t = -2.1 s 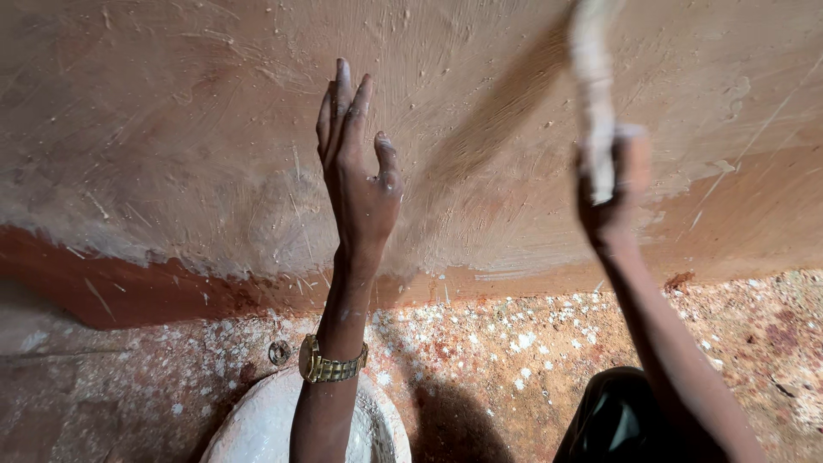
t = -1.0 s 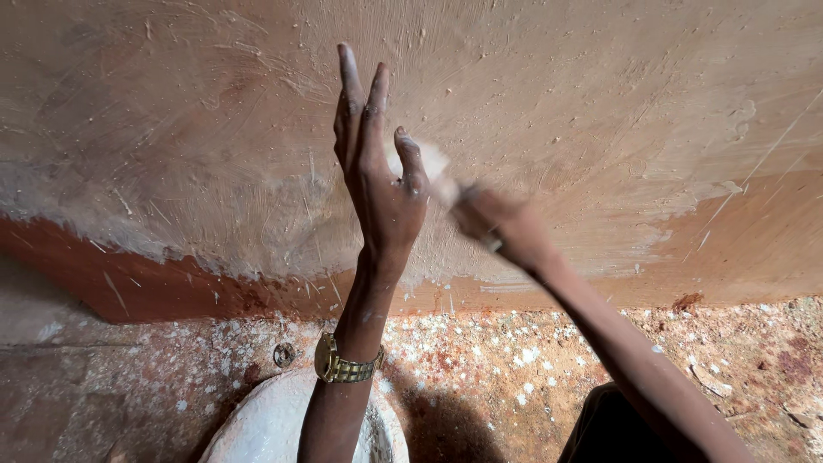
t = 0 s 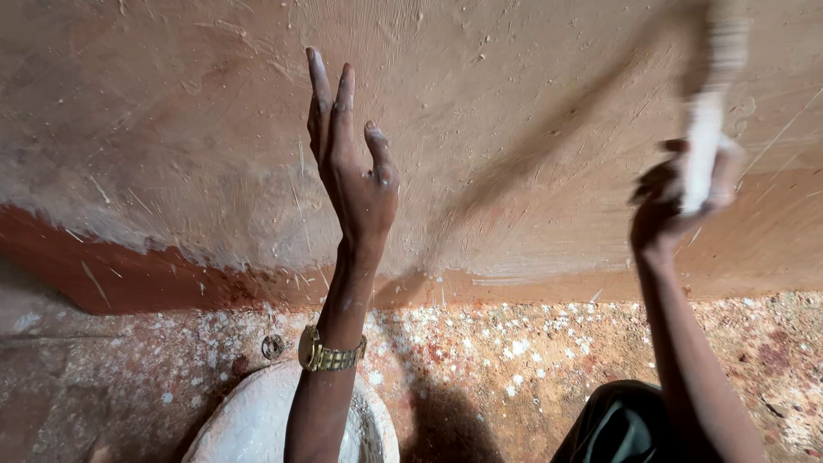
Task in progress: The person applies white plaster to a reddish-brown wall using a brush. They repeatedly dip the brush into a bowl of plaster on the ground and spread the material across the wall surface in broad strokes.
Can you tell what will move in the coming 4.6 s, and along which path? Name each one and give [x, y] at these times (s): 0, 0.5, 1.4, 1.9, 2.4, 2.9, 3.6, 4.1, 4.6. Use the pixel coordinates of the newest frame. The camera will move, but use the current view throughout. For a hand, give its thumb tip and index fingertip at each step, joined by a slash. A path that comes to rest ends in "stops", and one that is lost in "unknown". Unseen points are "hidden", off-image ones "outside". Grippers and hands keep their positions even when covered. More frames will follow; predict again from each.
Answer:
plaster-coated paintbrush: [710, 93] [457, 205] [485, 159] [426, 176] [612, 109] [477, 165] [453, 175] [447, 195] [688, 144]
left hand: [367, 118]/[347, 70] [371, 124]/[358, 73] [359, 125]/[343, 71] [357, 123]/[340, 69] [343, 138]/[316, 83] [324, 150]/[297, 86] [305, 144]/[275, 91] [329, 151]/[320, 88] [421, 136]/[425, 85]
right hand: [696, 156]/[683, 140] [480, 242]/[483, 222] [496, 209]/[508, 192] [451, 224]/[451, 206] [591, 160]/[602, 161] [496, 204]/[496, 196] [461, 212]/[468, 198] [472, 243]/[472, 220] [679, 178]/[693, 176]

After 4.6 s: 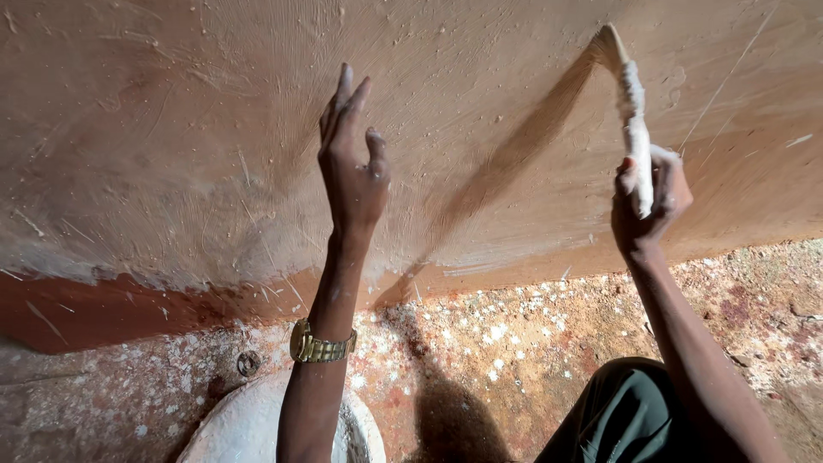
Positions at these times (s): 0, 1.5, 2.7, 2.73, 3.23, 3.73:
plaster-coated paintbrush: [633, 118] [603, 129] [483, 201] [499, 187] [454, 114] outside
left hand: [368, 134]/[365, 81] [373, 130]/[374, 78] [361, 127]/[361, 71] [357, 128]/[356, 70] [299, 118]/[283, 58] [267, 122]/[239, 62]
right hand: [628, 152]/[641, 149] [603, 171]/[615, 161] [507, 236]/[499, 217] [520, 222]/[518, 205] [496, 161]/[503, 138] outside

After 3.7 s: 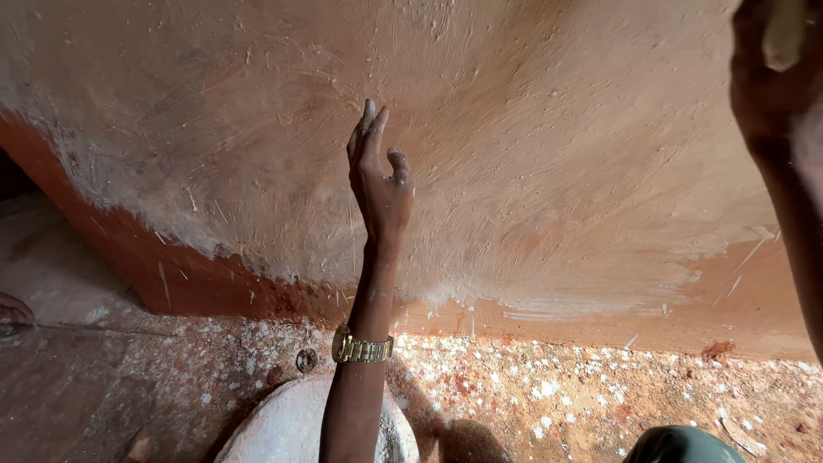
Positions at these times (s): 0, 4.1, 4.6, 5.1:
plaster-coated paintbrush: [784, 26] hidden [484, 245] [513, 233]
left hand: [390, 153]/[383, 105] [413, 146]/[377, 105] [421, 147]/[386, 100] [452, 162]/[435, 107]

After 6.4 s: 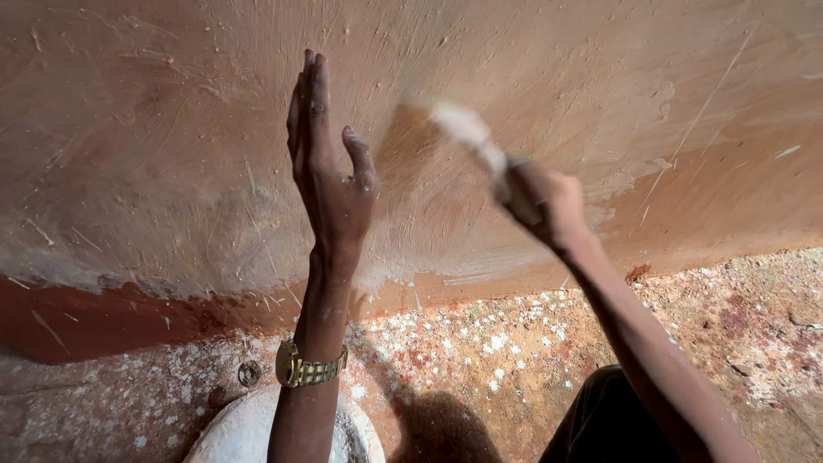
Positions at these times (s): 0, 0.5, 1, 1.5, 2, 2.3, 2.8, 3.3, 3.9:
plaster-coated paintbrush: [481, 144] [482, 201] [695, 130] [491, 224] [492, 224] [485, 232] [501, 198] [639, 128] [508, 180]
left hand: [345, 125]/[319, 67] [350, 130]/[328, 67] [379, 134]/[363, 67] [379, 128]/[364, 68] [370, 128]/[353, 68] [371, 128]/[355, 69] [356, 138]/[337, 78] [359, 136]/[338, 79] [362, 133]/[341, 68]
right hand: [511, 186]/[506, 183] [514, 226]/[507, 219] [693, 169]/[685, 169] [514, 254]/[519, 235] [512, 254]/[518, 245] [509, 261]/[516, 247] [511, 238]/[522, 231] [613, 176]/[624, 185] [521, 215]/[526, 207]

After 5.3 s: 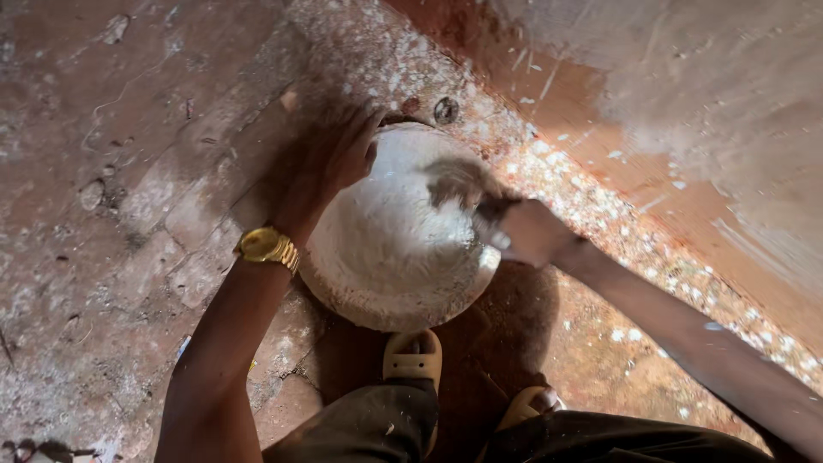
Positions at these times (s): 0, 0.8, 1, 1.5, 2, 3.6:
plaster-coated paintbrush: [478, 206] [482, 197] [636, 147] hidden hidden hidden
left hand: [374, 145]/[380, 108] [460, 104]/[497, 77] [591, 25]/outside unknown
right hand: [492, 238]/[503, 227] [505, 225]/[520, 207] [653, 195]/[662, 155] unknown

